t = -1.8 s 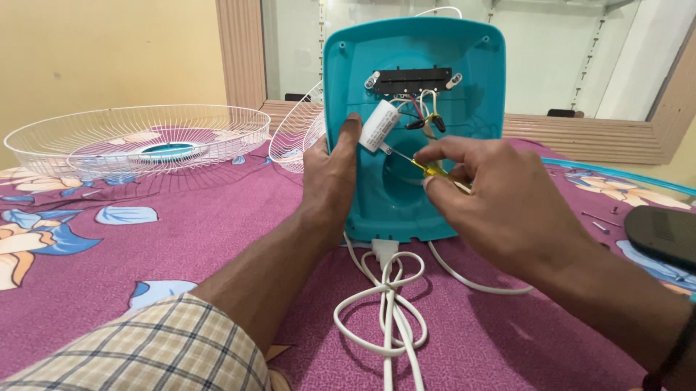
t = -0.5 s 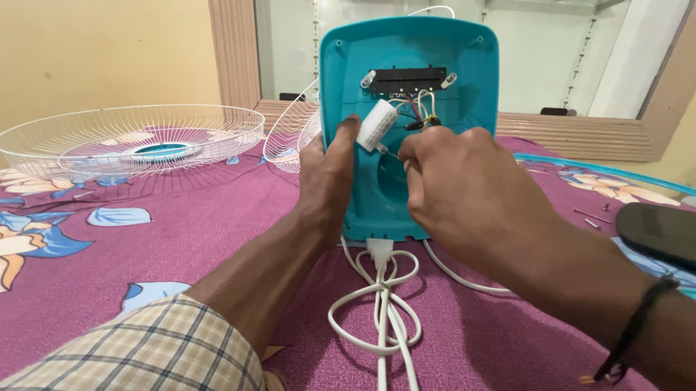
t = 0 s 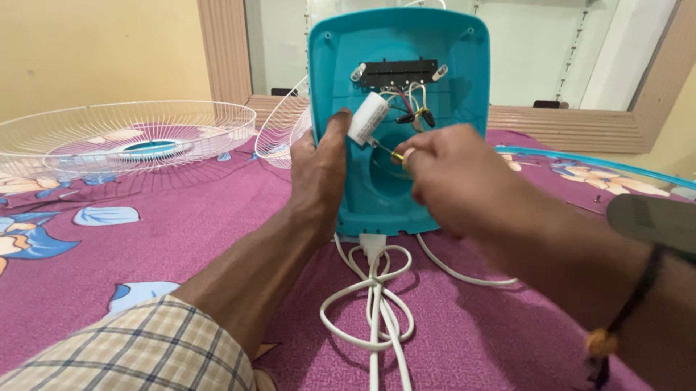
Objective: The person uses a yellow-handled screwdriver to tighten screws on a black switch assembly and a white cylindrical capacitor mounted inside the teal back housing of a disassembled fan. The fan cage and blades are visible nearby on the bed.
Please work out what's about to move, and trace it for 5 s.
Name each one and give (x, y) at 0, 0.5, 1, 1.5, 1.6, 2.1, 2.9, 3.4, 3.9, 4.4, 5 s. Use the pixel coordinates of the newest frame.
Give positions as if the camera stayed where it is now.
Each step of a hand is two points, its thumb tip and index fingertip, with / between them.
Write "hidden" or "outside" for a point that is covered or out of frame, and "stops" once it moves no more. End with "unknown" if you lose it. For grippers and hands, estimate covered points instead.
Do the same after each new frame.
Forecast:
yellow-handled screwdriver: (400, 157) (414, 167) (433, 151) (416, 155) (415, 155) (418, 159) (399, 158) (396, 156) (384, 152) (391, 153) (426, 176)
left hand: (341, 115)/(347, 129) (344, 112)/(355, 129) (341, 111)/(356, 129) (340, 112)/(353, 131) (341, 112)/(356, 130) (348, 117)/(302, 88) (365, 133)/(354, 131) (365, 133)/(355, 125) (370, 117)/(356, 128) (372, 119)/(360, 128) (361, 120)/(355, 133)
right hand: (401, 152)/(388, 164) (431, 164)/(434, 170) (431, 155)/(431, 149) (416, 158)/(418, 153) (421, 160)/(419, 155) (415, 162)/(411, 146) (405, 159)/(398, 150) (401, 156)/(388, 145) (392, 156)/(384, 157) (404, 146)/(393, 154) (423, 154)/(418, 168)

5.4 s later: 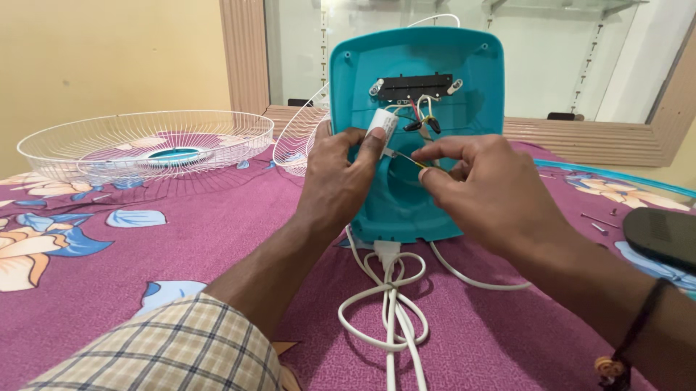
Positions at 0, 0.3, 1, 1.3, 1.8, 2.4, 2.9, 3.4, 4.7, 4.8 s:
yellow-handled screwdriver: (428, 171) (430, 171) (413, 162) (410, 159) (408, 161) (408, 162) (448, 182) (435, 172) (415, 171) (414, 170)
right hand: (421, 170)/(418, 156) (421, 174)/(417, 160) (418, 164)/(411, 157) (417, 161)/(412, 161) (420, 163)/(404, 170) (420, 162)/(411, 164) (433, 161)/(423, 166) (425, 175)/(423, 161) (422, 159)/(401, 173) (422, 166)/(401, 169)

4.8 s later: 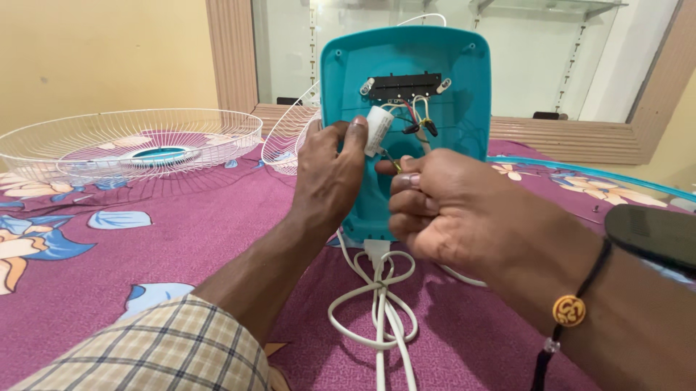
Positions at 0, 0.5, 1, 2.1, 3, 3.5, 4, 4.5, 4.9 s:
yellow-handled screwdriver: (399, 169) (410, 167) (444, 176) (434, 168) (436, 166) (433, 166) (429, 169) (401, 159) (399, 163)
left hand: (359, 118)/(360, 138) (368, 125)/(363, 139) (376, 126)/(368, 145) (375, 127)/(368, 152) (373, 129)/(367, 151) (369, 127)/(365, 147) (367, 127)/(364, 144) (365, 122)/(358, 137) (364, 119)/(360, 133)
right hand: (407, 166)/(387, 169) (423, 161)/(390, 163) (426, 158)/(411, 175) (426, 178)/(410, 151) (426, 175)/(416, 150) (425, 179)/(417, 156) (418, 178)/(411, 154) (407, 168)/(405, 177) (406, 168)/(398, 171)

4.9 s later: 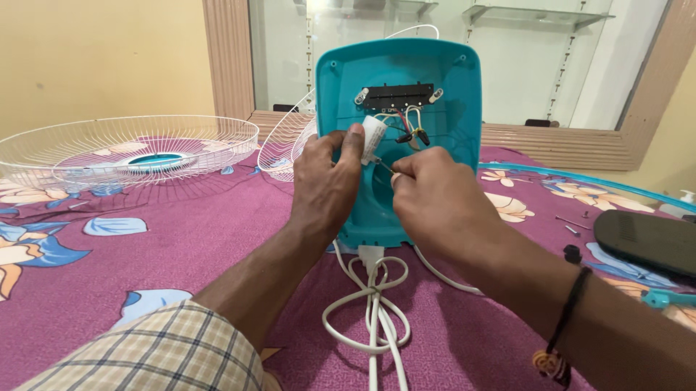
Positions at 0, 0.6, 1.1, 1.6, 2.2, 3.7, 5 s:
yellow-handled screwdriver: (391, 171) (392, 174) (428, 190) (568, 165) (526, 213) (498, 240) (498, 240)
teal fan base housing: (398, 142) (399, 142) (401, 142) (406, 138) (411, 130) (408, 108) (414, 115)
left hand: (357, 128)/(354, 140) (358, 128)/(353, 141) (360, 138)/(359, 144) (384, 125)/(364, 96) (355, 136)/(324, 135) (342, 127)/(364, 143) (368, 121)/(365, 149)
right hand: (398, 175)/(391, 178) (399, 172)/(392, 179) (432, 173)/(408, 191) (531, 154)/(522, 174) (509, 220)/(513, 207) (423, 216)/(433, 223) (501, 172)/(523, 149)

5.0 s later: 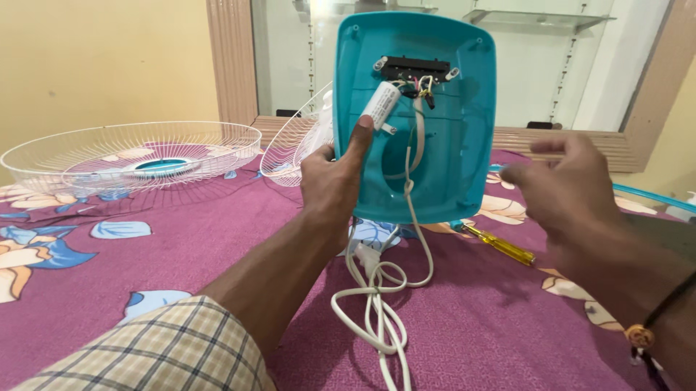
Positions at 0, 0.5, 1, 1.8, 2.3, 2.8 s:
teal fan base housing: (414, 117) (417, 118) (415, 121) (412, 132) (408, 142) (413, 139)
left hand: (368, 123)/(366, 151) (370, 122)/(368, 156) (371, 128)/(366, 152) (361, 135)/(350, 162) (334, 138)/(347, 170) (320, 89)/(313, 91)
right hand: (500, 173)/(522, 151) (419, 139)/(409, 90) (400, 164)/(405, 110) (464, 157)/(497, 102) (476, 171)/(479, 191) (495, 171)/(499, 157)

